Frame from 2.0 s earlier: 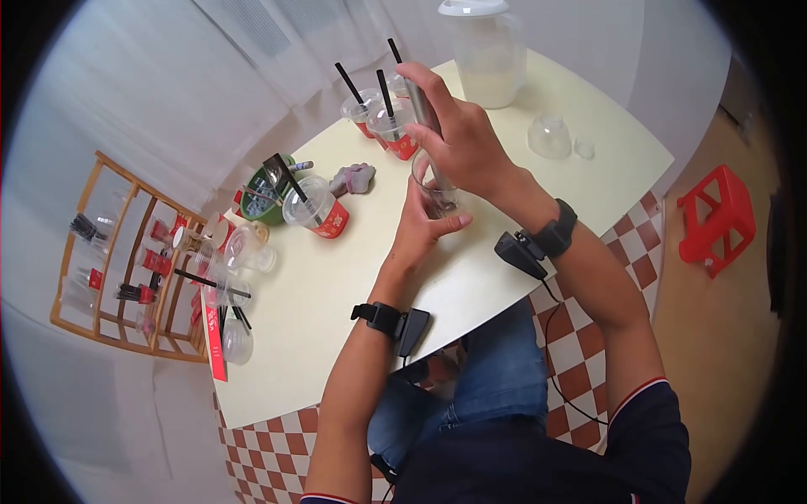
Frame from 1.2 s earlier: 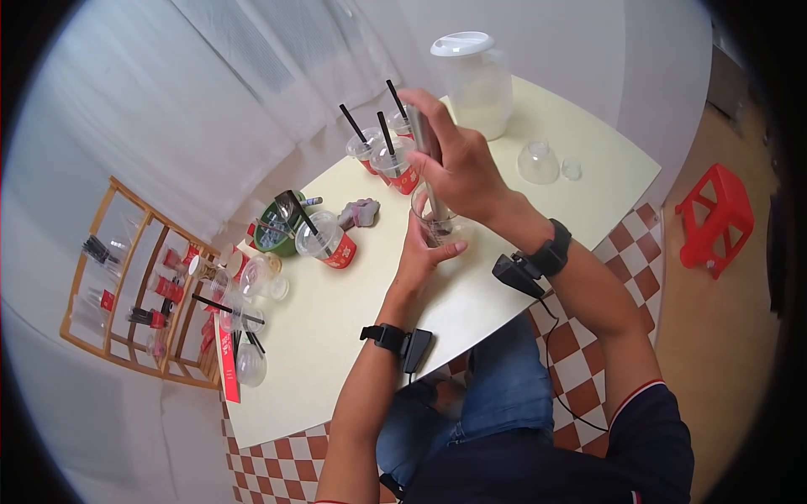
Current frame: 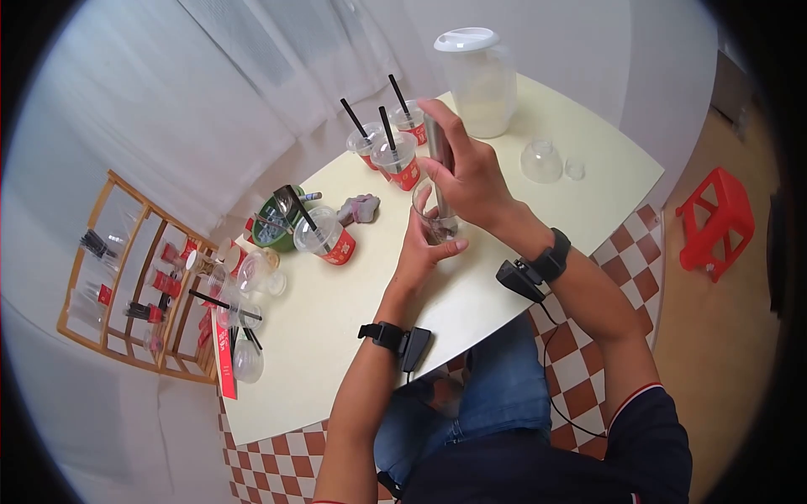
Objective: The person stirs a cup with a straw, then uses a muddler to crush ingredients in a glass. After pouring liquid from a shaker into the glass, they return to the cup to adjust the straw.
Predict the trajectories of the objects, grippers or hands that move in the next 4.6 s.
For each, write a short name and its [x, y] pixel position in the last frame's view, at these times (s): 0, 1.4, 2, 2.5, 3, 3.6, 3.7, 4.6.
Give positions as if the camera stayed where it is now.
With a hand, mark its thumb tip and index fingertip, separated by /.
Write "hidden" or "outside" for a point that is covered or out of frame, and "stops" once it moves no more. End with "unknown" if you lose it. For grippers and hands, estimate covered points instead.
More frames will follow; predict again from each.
stainless steel muddler: [443, 170] [433, 158] [424, 169] [429, 169] [423, 150] [429, 173] stops
right hand: [423, 163]/[426, 99] [414, 150]/[414, 78] [408, 164]/[397, 105] [414, 164]/[404, 107] [403, 140]/[396, 77] [414, 170]/[401, 113] [416, 174]/[404, 116] [414, 157]/[403, 102]

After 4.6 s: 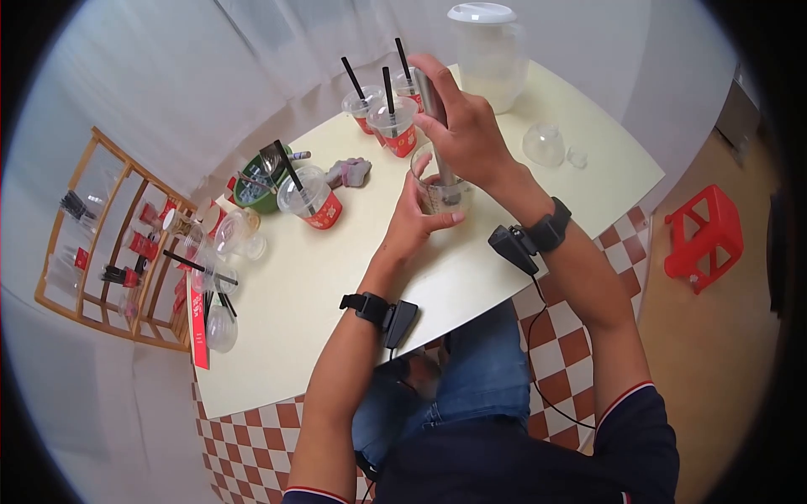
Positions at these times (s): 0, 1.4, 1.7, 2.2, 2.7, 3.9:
stainless steel muddler: [438, 130] [435, 132] [438, 132] [436, 100] [432, 133] [430, 132]
right hand: [419, 117]/[418, 56] [419, 123]/[417, 63] [424, 122]/[422, 59] [409, 82]/[419, 6] [415, 123]/[413, 62] [416, 126]/[411, 64]

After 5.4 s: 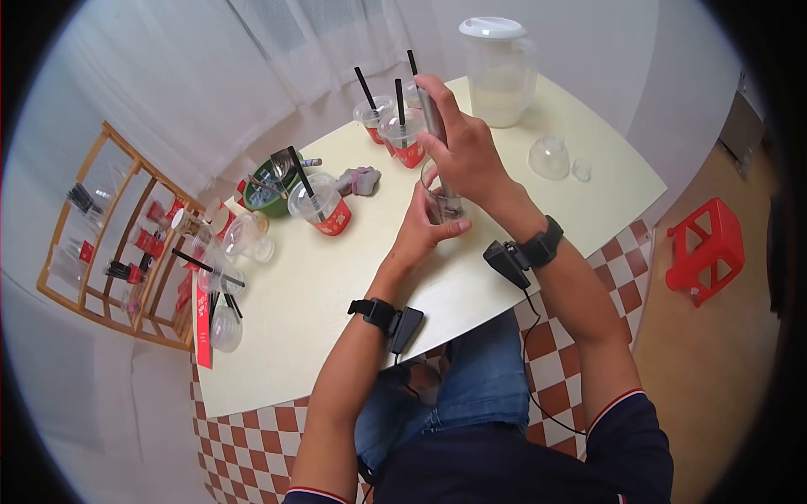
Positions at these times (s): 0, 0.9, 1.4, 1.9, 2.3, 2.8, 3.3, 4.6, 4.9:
stainless steel muddler: [438, 145] [441, 144] [442, 146] [452, 125] [443, 148] [450, 148] [448, 130] [448, 132] [447, 143]
right hand: [423, 139]/[420, 82] [425, 135]/[426, 76] [426, 135]/[425, 79] [434, 113]/[443, 40] [429, 137]/[430, 78] [436, 138]/[438, 77] [432, 117]/[437, 45] [432, 117]/[440, 48] [431, 131]/[433, 73]

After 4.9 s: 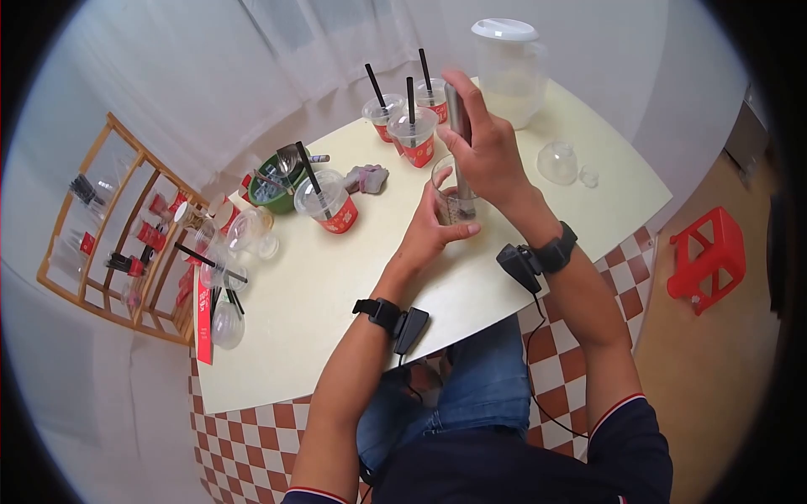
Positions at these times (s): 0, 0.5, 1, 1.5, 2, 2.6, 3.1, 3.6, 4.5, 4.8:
stainless steel muddler: [460, 144] [461, 145] [461, 133] [457, 146] [472, 134] [461, 138] [458, 148] [465, 124] [456, 147] [462, 141]
right hand: [445, 131]/[449, 73] [445, 133]/[451, 71] [443, 117]/[451, 46] [439, 130]/[442, 75] [454, 111]/[471, 50] [447, 121]/[453, 57] [442, 137]/[445, 79] [444, 105]/[460, 36] [439, 138]/[443, 78] [445, 127]/[458, 64]

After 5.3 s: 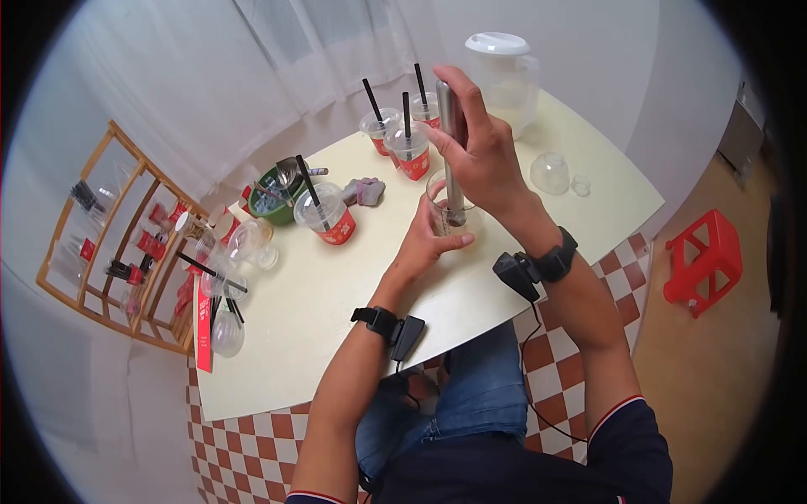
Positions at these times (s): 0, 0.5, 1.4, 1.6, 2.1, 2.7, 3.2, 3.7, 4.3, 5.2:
stainless steel muddler: [451, 150] [453, 158] [454, 150] [456, 159] [456, 161] [451, 146] [450, 159] [456, 134] [448, 159] [447, 135]
right hand: [431, 129]/[443, 68] [436, 144]/[443, 89] [434, 130]/[445, 70] [442, 141]/[449, 87] [443, 146]/[451, 86] [436, 129]/[441, 65] [435, 142]/[441, 89] [442, 119]/[453, 49] [436, 146]/[437, 90] [433, 119]/[440, 48]

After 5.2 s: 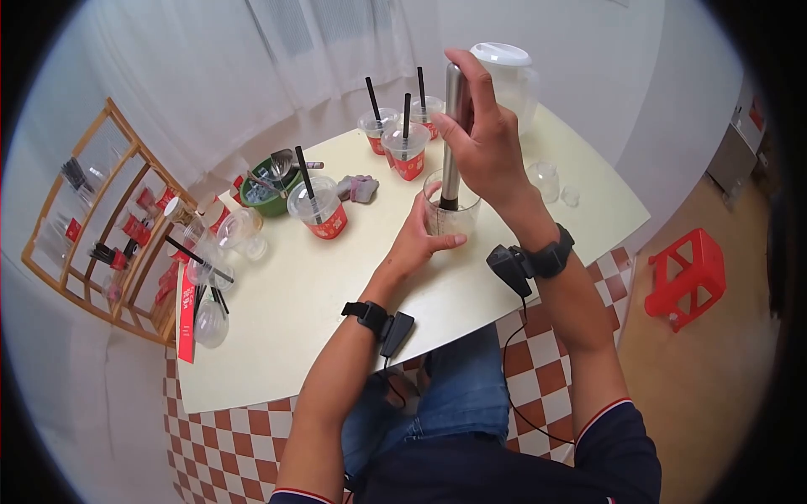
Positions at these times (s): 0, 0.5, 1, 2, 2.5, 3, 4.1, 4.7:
stainless steel muddler: [453, 136] [450, 160] [458, 151] [453, 163] [463, 132] [450, 163] [437, 159] [443, 165]
right hand: [440, 120]/[455, 53] [439, 146]/[446, 93] [445, 130]/[461, 72] [442, 148]/[451, 95] [451, 111]/[467, 42] [437, 146]/[442, 95] [422, 149]/[428, 93] [429, 155]/[436, 100]

